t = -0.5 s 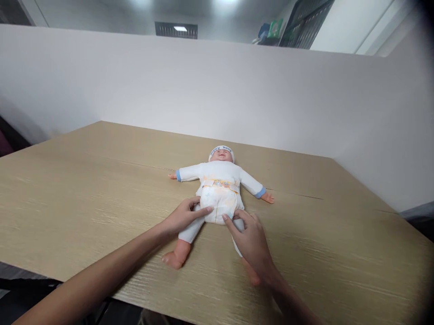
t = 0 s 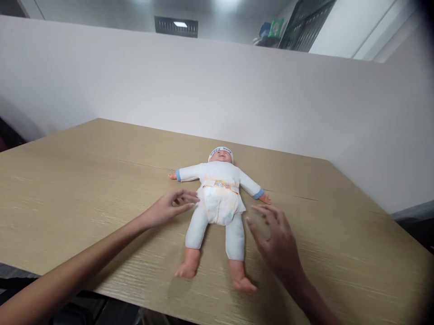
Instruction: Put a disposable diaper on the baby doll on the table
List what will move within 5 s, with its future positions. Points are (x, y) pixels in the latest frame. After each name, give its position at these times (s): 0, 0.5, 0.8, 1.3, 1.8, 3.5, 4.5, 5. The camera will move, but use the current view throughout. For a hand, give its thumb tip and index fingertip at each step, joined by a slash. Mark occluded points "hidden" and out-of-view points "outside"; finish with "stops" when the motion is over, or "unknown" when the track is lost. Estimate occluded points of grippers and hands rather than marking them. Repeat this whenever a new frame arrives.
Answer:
baby doll in white outfit: (220, 190) (229, 205) outside outside outside outside outside outside
white disposable diaper: (220, 203) (233, 217) outside outside outside hidden outside outside
left hand: (195, 203)/(198, 194) (200, 186)/(191, 181) outside outside outside outside outside outside
right hand: (250, 217)/(252, 205) (248, 186)/(248, 182) (289, 301)/(273, 265) outside outside unknown

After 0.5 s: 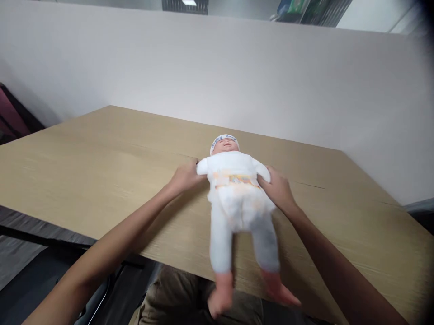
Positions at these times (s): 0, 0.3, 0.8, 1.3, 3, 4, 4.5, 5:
baby doll in white outfit: (236, 188) outside outside outside outside outside outside outside
white disposable diaper: (239, 201) outside outside outside hidden outside outside outside
left hand: (207, 171)/(200, 167) outside/(200, 314) outside outside outside outside outside outside
right hand: (255, 172)/(255, 169) (289, 269)/(276, 240) outside/(229, 301) outside unknown

